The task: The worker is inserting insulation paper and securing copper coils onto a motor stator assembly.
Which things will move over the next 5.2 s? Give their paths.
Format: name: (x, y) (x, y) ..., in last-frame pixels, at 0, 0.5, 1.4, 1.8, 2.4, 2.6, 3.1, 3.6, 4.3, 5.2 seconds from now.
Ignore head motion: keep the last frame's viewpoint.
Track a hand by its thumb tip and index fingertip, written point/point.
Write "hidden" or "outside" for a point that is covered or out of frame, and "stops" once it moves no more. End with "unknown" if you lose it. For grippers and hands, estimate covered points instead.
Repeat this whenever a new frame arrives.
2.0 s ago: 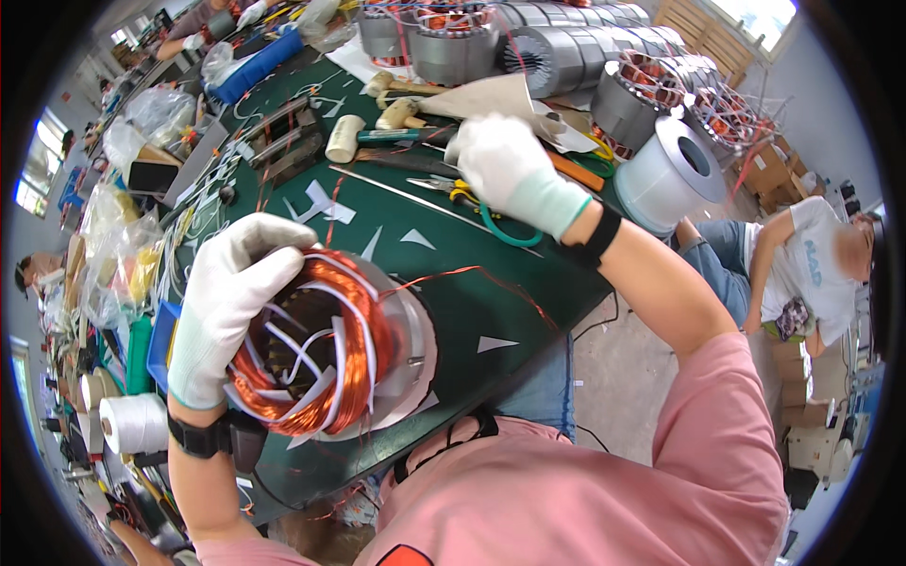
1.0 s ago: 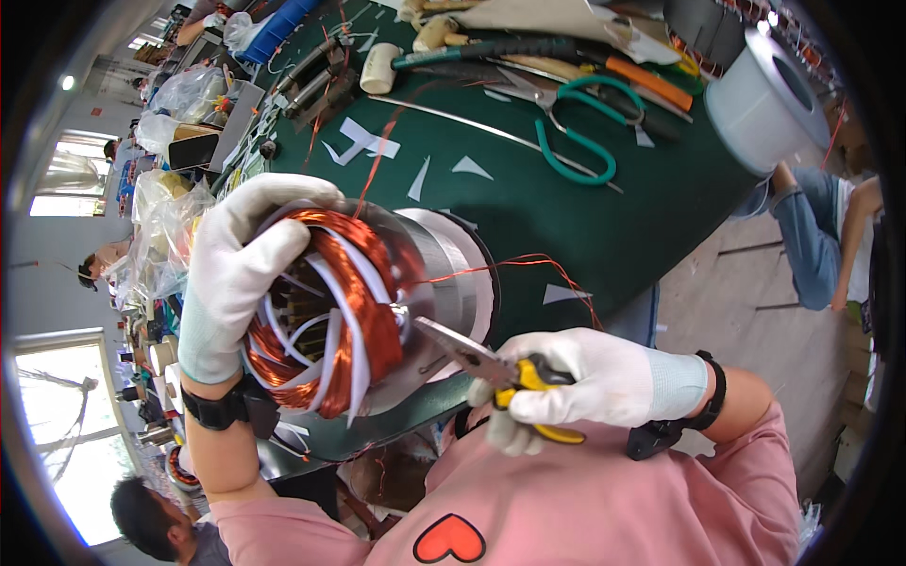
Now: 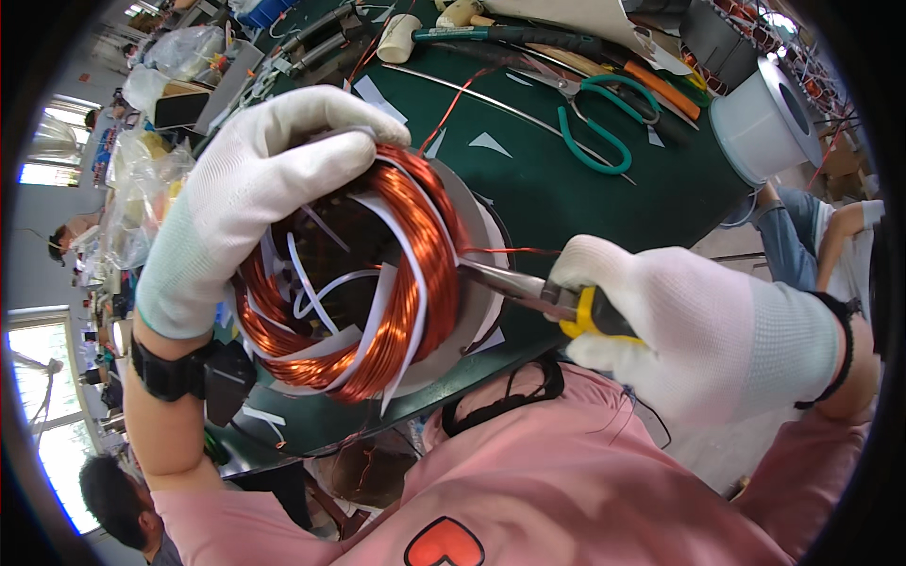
motor stator with copper coils: (361, 272) (350, 272) (359, 272) (349, 279) (381, 269) (387, 275) (370, 278) (374, 274) (376, 264) (364, 270)
yellow-handled needle-nose pliers: (563, 303) (642, 183) (452, 100) (587, 189) (531, 340) (504, 350) (490, 345) (560, 276) (534, 414) (569, 300)
left hand: (366, 140)/(383, 141) (319, 127)/(356, 114) (353, 148)/(379, 136) (353, 171)/(394, 143) (320, 142)/(330, 130) (314, 147)/(316, 136) (279, 138)/(294, 128) (339, 128)/(365, 124) (344, 115)/(364, 109) (347, 112)/(378, 123)
right hand: (575, 347)/(562, 298) (668, 205)/(588, 124) (514, 141)/(373, 138) (600, 237)/(549, 160) (545, 373)/(512, 374) (528, 381)/(495, 382) (530, 390)/(492, 381) (570, 314)/(554, 264) (540, 444)/(519, 436) (556, 349)/(558, 283)

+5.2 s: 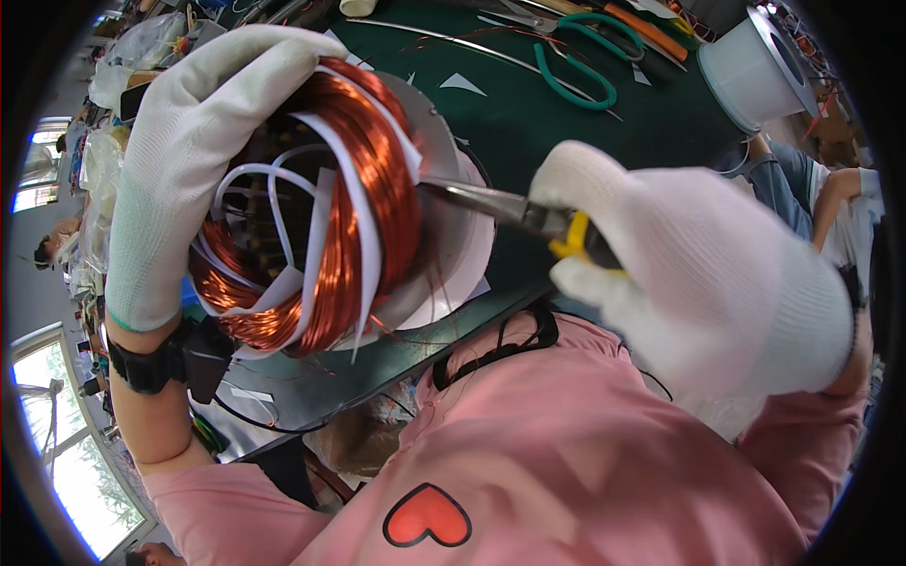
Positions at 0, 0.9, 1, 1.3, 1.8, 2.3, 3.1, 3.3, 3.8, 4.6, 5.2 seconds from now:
motor stator with copper coils: (323, 212) (335, 203) (327, 202) (316, 201) (334, 207) (318, 216) (337, 215) (324, 213) (338, 211) (311, 214) (293, 216)
yellow-handled needle-nose pliers: (559, 229) (481, 285) (502, 244) (505, 174) (490, 279) (523, 238) (446, 277) (461, 250) (536, 354) (549, 228) outside
left hand: (293, 42)/(333, 56) (303, 47)/(326, 64) (299, 41)/(324, 67) (297, 41)/(317, 65) (291, 36)/(325, 53) (268, 43)/(301, 61) (246, 63)/(269, 70) (247, 61)/(270, 72) (261, 48)/(288, 62) (293, 87)/(314, 90) (205, 253)/(214, 188)
right hand: (548, 289)/(545, 213) (504, 318)/(466, 326) (531, 279)/(515, 268) (558, 220)/(546, 154) (512, 324)/(484, 316) (554, 259)/(532, 217) (490, 294)/(476, 255) (501, 265)/(491, 220) (581, 397)/(525, 358) (566, 261)/(539, 233) (589, 69)/(578, 17)

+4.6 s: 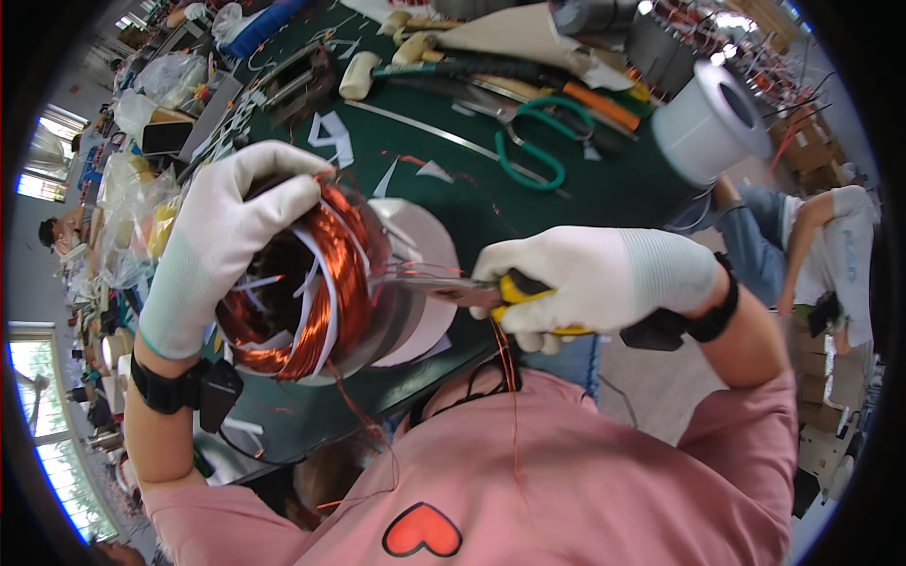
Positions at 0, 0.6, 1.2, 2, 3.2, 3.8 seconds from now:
yellow-handled needle-nose pliers: (493, 294) (458, 90) stops
green-handled scissors: (531, 134) (536, 134) (516, 290) (497, 279) (483, 213) (430, 186)
left hand: (306, 182)/(320, 182) (235, 293)/(247, 248) (294, 341)/(286, 310) (255, 197)/(282, 172) (272, 159)/(306, 150) (336, 131)/(333, 157)
right hand: (499, 320)/(486, 298) (550, 150)/(543, 101) (502, 370)/(494, 236) (474, 335)/(444, 208) (495, 252)/(448, 154) (474, 169)/(399, 113)

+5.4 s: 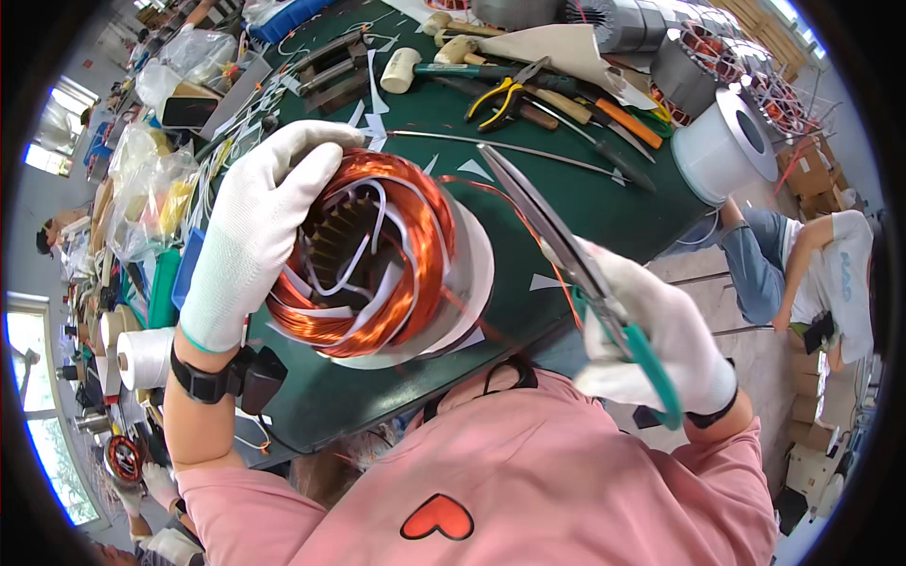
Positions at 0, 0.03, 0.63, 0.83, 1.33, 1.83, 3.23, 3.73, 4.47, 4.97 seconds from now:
green-handled scissors: (602, 300) (593, 300) (534, 277) (540, 269) (535, 207) (553, 219) (578, 279) (525, 289) (563, 229) (569, 222)
left hand: (351, 143)/(369, 141) (345, 142)/(362, 139) (335, 191)/(352, 213) (311, 144)/(334, 134) (336, 134)/(365, 137) (437, 150)/(424, 164) (382, 156)/(408, 139) (332, 158)/(352, 148) (345, 144)/(375, 139) (450, 148)/(437, 158)
right hand: (591, 372)/(568, 244) (576, 373)/(559, 249) (528, 320)/(508, 205) (525, 315)/(511, 205) (544, 267)/(496, 155) (584, 262)/(522, 156) (555, 345)/(557, 233) (493, 332)/(501, 218) (562, 277)/(531, 175) (578, 260)/(543, 165)

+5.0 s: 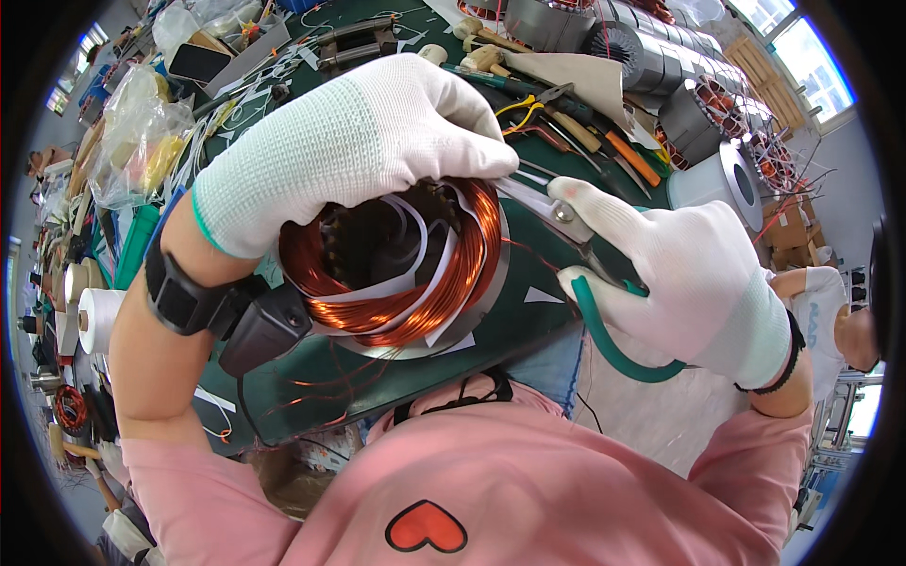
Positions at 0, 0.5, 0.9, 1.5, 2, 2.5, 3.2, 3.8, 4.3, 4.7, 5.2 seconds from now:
green-handled scissors: (587, 248) (580, 189) (550, 177) (629, 149) (587, 281) (526, 301) (559, 234) (579, 223) (505, 173) (474, 167) (637, 174)
left hand: (492, 157)/(468, 165) (498, 82)/(472, 121) (498, 51)/(491, 104) (431, 107)/(448, 100) (373, 133)/(390, 130) (367, 133)/(385, 132) (386, 114)/(412, 128) (489, 148)/(464, 165) (481, 50)/(483, 100) (415, 47)/(418, 99) (357, 174)/(392, 110)
right hand: (589, 283)/(571, 191) (607, 205)/(546, 125) (567, 175)/(507, 113) (618, 184)/(593, 95) (555, 327)/(569, 230) (499, 321)/(509, 230) (543, 274)/(542, 179) (579, 264)/(564, 162) (546, 169)/(517, 117) (507, 140)/(481, 109) (612, 206)/(610, 136)

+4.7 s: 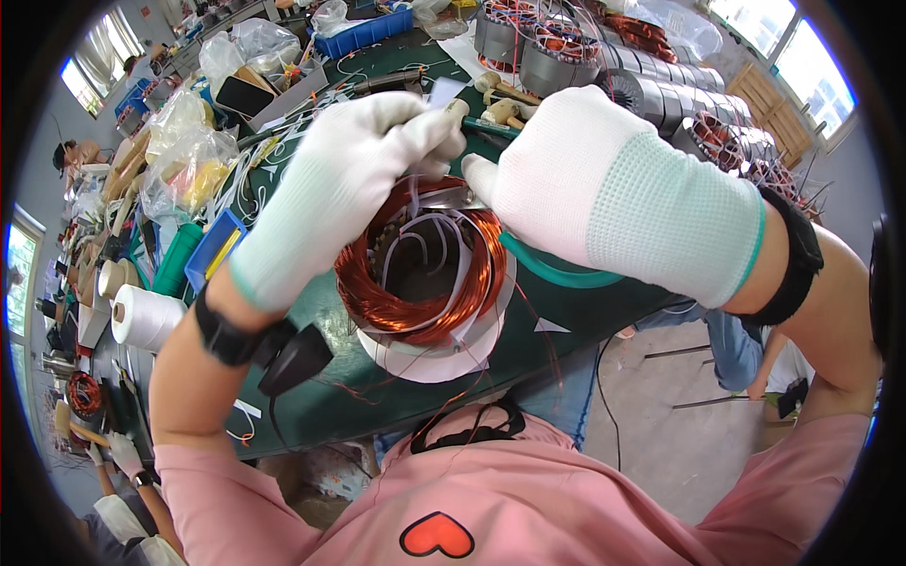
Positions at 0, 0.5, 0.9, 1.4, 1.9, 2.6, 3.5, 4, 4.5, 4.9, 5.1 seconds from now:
green-handled scissors: (488, 209) (620, 210) (637, 234) (562, 301) (530, 316) (558, 256) (548, 217) (487, 198) (508, 202) (689, 149) (705, 227)
left hand: (443, 116)/(446, 154) (396, 211)/(425, 161) (393, 220)/(443, 178) (382, 189)/(408, 163) (407, 176)/(421, 178) (425, 160)/(448, 177) (458, 169)/(456, 179) (449, 127)/(451, 163) (307, 216)/(313, 209) (455, 174)/(469, 176) (443, 173)/(454, 179)
right hand: (514, 187)/(495, 162) (598, 237)/(599, 180) (615, 265)/(613, 216) (534, 341)/(549, 249) (514, 339)/(519, 252) (549, 283)/(535, 209) (577, 220)/(529, 165) (505, 154)/(462, 128) (566, 191)/(516, 151) (680, 173)/(676, 128) (679, 267)/(683, 194)

